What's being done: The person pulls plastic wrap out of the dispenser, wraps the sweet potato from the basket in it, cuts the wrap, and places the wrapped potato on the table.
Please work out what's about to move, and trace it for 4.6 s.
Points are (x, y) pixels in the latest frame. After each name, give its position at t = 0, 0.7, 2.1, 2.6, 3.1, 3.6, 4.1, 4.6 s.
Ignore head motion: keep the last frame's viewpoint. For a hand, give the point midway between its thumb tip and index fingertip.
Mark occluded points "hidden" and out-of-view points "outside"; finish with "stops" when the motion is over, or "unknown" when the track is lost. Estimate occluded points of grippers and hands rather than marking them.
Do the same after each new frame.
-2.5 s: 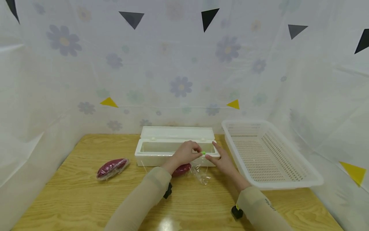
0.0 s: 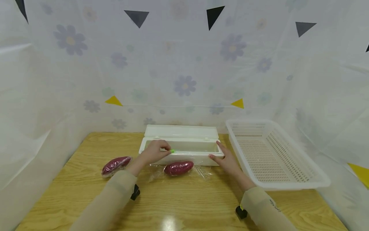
green slide cutter: (172, 151) (163, 151) (152, 152) (147, 151) (146, 151) (143, 152) stops
left hand: (173, 152) (164, 152) (153, 152) (149, 152) (147, 152) (144, 151) stops

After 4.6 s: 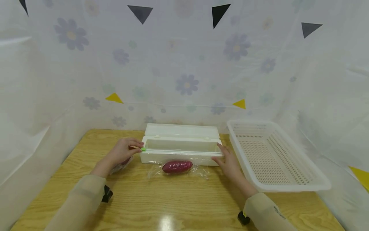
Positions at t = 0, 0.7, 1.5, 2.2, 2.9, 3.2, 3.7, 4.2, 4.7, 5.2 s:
purple sweet potato: (178, 167) (178, 167) (178, 167) (178, 167) (178, 167) (178, 167) (178, 167) (178, 167) (178, 167) (182, 176)
sheet of clear plastic wrap: (179, 164) (179, 163) (180, 162) (182, 162) (183, 163) (183, 166) (182, 171) (183, 174) stops
left hand: (144, 149) (145, 150) (143, 150) (146, 149) (151, 154) (151, 158) (149, 163) (151, 172) (173, 165) (181, 172)
right hand: (216, 150) (212, 155) (217, 156) (219, 156) (219, 157) (220, 159) (219, 166) (219, 167) (202, 164) (189, 171)

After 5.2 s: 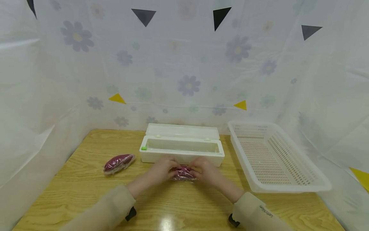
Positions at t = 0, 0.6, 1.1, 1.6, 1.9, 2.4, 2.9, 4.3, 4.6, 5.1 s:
sheet of clear plastic wrap: (184, 174) (184, 175) (185, 178) (185, 176) (180, 176) (177, 177) (177, 176) (184, 176) stops
left hand: (182, 172) (181, 174) (182, 177) (181, 177) (174, 173) (159, 175) (157, 173) (186, 171) (178, 166) (170, 175)
right hand: (190, 171) (190, 175) stops

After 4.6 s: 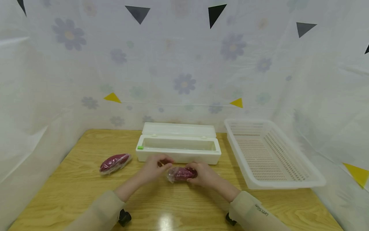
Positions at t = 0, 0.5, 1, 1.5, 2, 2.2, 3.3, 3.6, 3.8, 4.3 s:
left hand: (175, 164) (167, 174) (174, 174) (178, 173) (184, 175) (185, 175) (182, 169) (182, 171) stops

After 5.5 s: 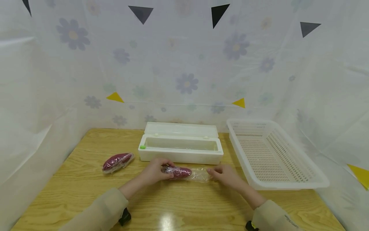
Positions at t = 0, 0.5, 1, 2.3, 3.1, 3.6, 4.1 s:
left hand: (176, 172) (177, 172) (178, 172) (182, 171) (182, 170) (183, 167) (183, 170)
right hand: (210, 172) (208, 169) (203, 163) (191, 166) (186, 171) (185, 170) (189, 171)

